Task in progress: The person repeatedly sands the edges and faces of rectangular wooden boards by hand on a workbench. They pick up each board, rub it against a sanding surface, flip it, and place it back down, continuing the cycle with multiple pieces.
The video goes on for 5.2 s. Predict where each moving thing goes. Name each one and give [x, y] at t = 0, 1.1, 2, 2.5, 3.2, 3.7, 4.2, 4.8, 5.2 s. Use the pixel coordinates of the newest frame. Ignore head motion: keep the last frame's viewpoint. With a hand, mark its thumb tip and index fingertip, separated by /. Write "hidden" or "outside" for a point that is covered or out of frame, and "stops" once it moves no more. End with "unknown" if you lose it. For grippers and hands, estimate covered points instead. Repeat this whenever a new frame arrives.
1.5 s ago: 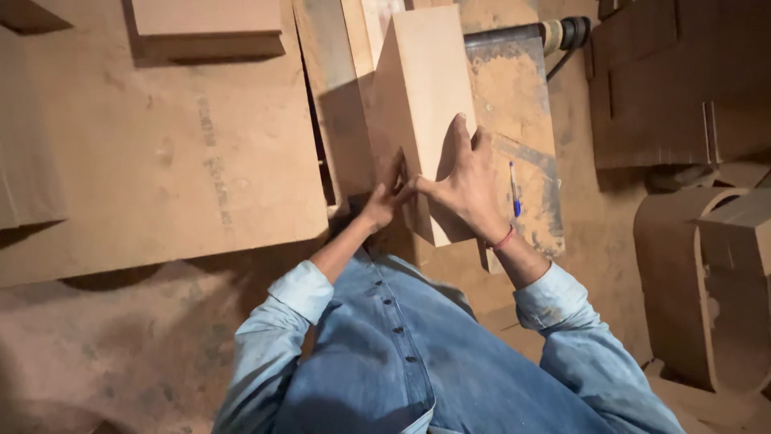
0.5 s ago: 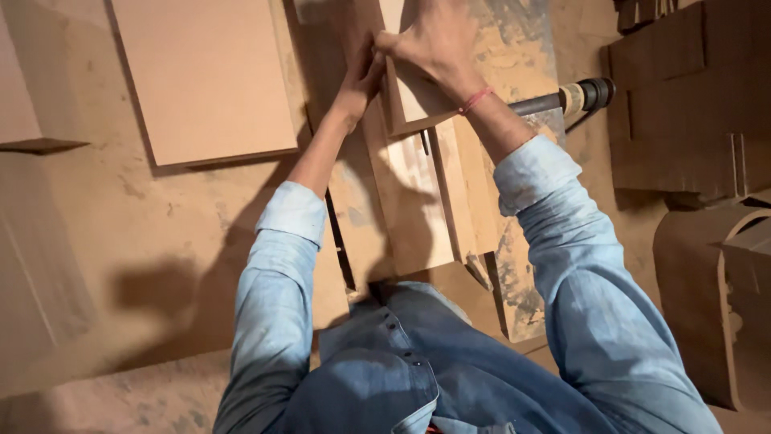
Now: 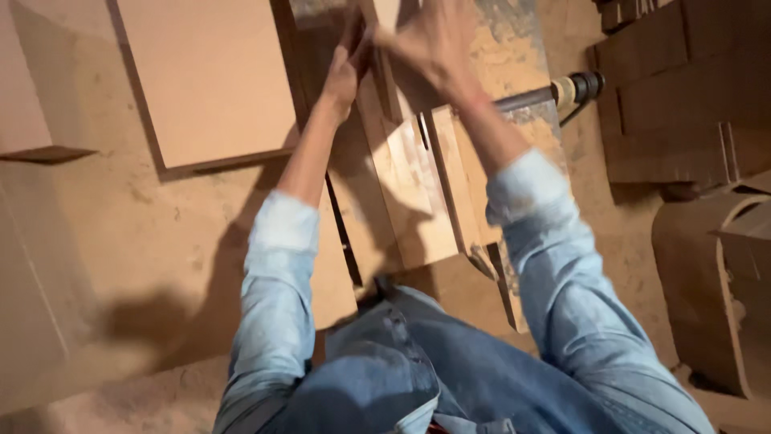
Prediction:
rectangular wooden box: [404, 51] [509, 279] [453, 139] [434, 78] [432, 171] [478, 287] [482, 263] [459, 183] [438, 118]
left hand: [365, 35]/[357, 4] [458, 300]/[436, 250] [421, 174]/[401, 124] [400, 92]/[385, 48] [366, 139]/[392, 113] [483, 349]/[450, 280] [485, 321]/[449, 251] [460, 232]/[427, 165] [427, 124]/[400, 77]
right hand: [378, 54]/outside [526, 423]/[599, 373] [449, 182]/[508, 96] [428, 65]/[462, 47] [435, 279]/[512, 246] [464, 377]/[533, 373] [479, 368]/[524, 323] [446, 261]/[504, 202] [420, 163]/[478, 91]

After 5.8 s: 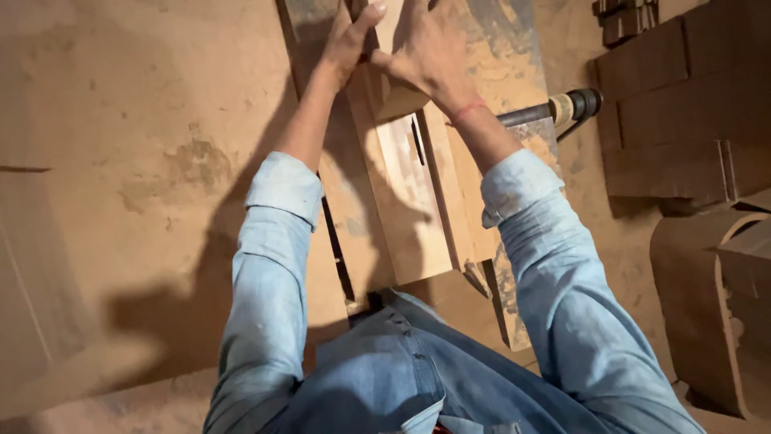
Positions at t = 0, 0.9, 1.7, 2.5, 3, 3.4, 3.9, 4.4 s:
rectangular wooden box: [395, 51] [472, 219] [471, 219] [429, 111] [435, 114] [470, 286] [354, 350] [255, 231]
left hand: [379, 10]/outside [456, 330]/[424, 262] [446, 291]/[420, 227] [419, 174]/[389, 106] [433, 181]/[408, 112] [423, 339]/[426, 284] [303, 379]/[276, 356] [234, 297]/[233, 277]
right hand: [379, 53]/outside [456, 331]/[523, 310] [466, 328]/[534, 252] [427, 137]/[468, 81] unknown

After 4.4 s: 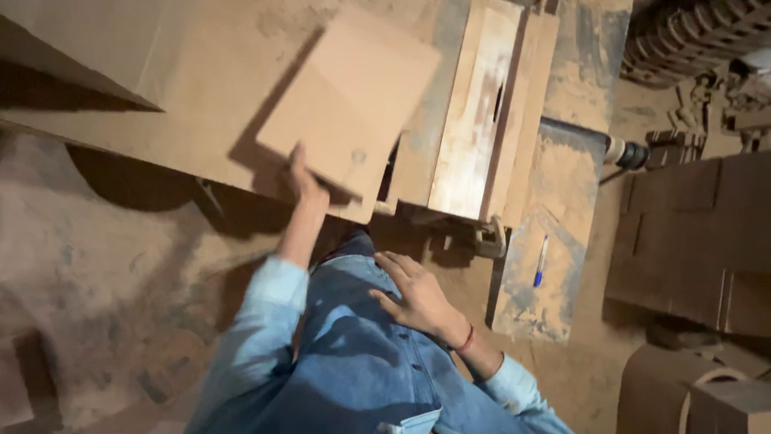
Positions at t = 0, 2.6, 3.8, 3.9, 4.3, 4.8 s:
rectangular wooden box: hidden [122, 13] [448, 227] [448, 226] [494, 226] [522, 211]
left hand: [301, 146]/[301, 139] outside [422, 270]/[389, 230] [427, 274]/[393, 233] [481, 266]/[476, 225] [499, 264]/[491, 206]
right hand: [374, 295]/[378, 254] [386, 230]/[399, 185] [473, 288]/[460, 273] [475, 285]/[460, 271] [496, 285]/[471, 266] [554, 297]/[570, 290]

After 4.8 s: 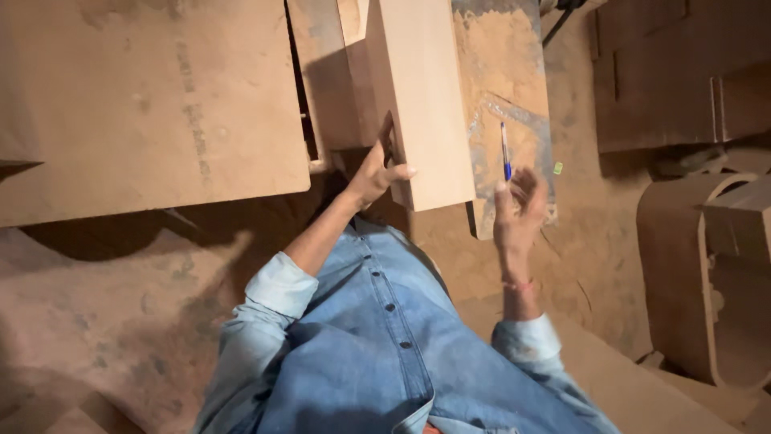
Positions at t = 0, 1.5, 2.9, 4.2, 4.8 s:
rectangular wooden box: [419, 99] outside [440, 50] outside [438, 103]
left hand: [412, 171]/[389, 108] outside [403, 116]/[387, 75] outside [432, 161]/[405, 112]
right hand: [491, 184]/[509, 170] outside [427, 116]/[501, 15] outside [421, 227]/[491, 207]

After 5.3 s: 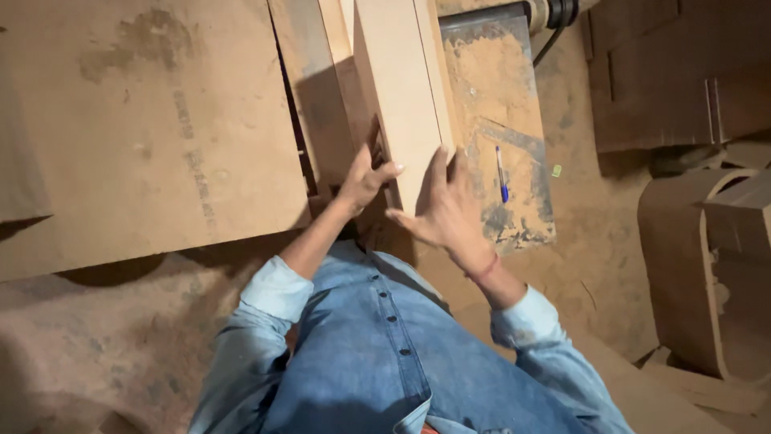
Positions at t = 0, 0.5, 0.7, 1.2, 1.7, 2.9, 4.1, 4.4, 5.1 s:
rectangular wooden box: [402, 102] [371, 8] outside outside [372, 31] [412, 78] outside [391, 2] [269, 179]
left hand: [399, 166]/[376, 111] [359, 28]/outside outside outside [373, 120]/[328, 38] [401, 180]/[374, 117] [382, 45]/outside [390, 66]/outside [260, 220]/[232, 186]
right hand: [391, 213]/[447, 148] [350, 73]/outside [330, 10]/outside outside [363, 148]/[419, 97] [392, 156]/[455, 58] unknown

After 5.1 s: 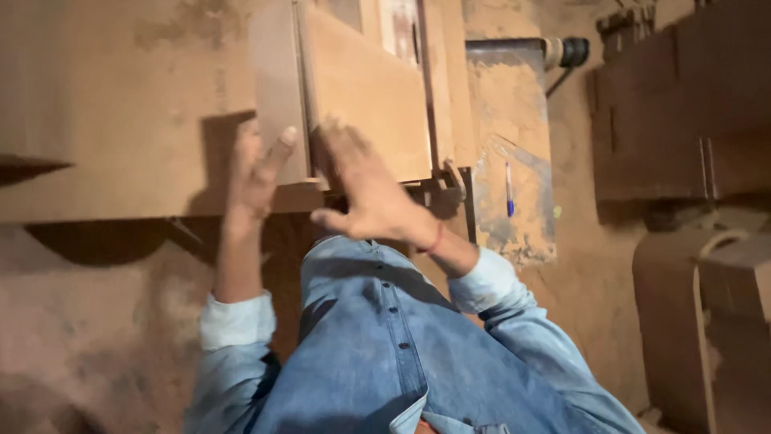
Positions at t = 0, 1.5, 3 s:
rectangular wooden box: [316, 99] [263, 165] [262, 144]
flat wooden box lid: [365, 102] [271, 140] [263, 136]
left hand: [296, 140]/[271, 112] [249, 221]/[222, 216] [285, 225]/[240, 215]
right hand: [319, 217]/[328, 126] [323, 221]/[324, 218] [349, 116]/[347, 82]

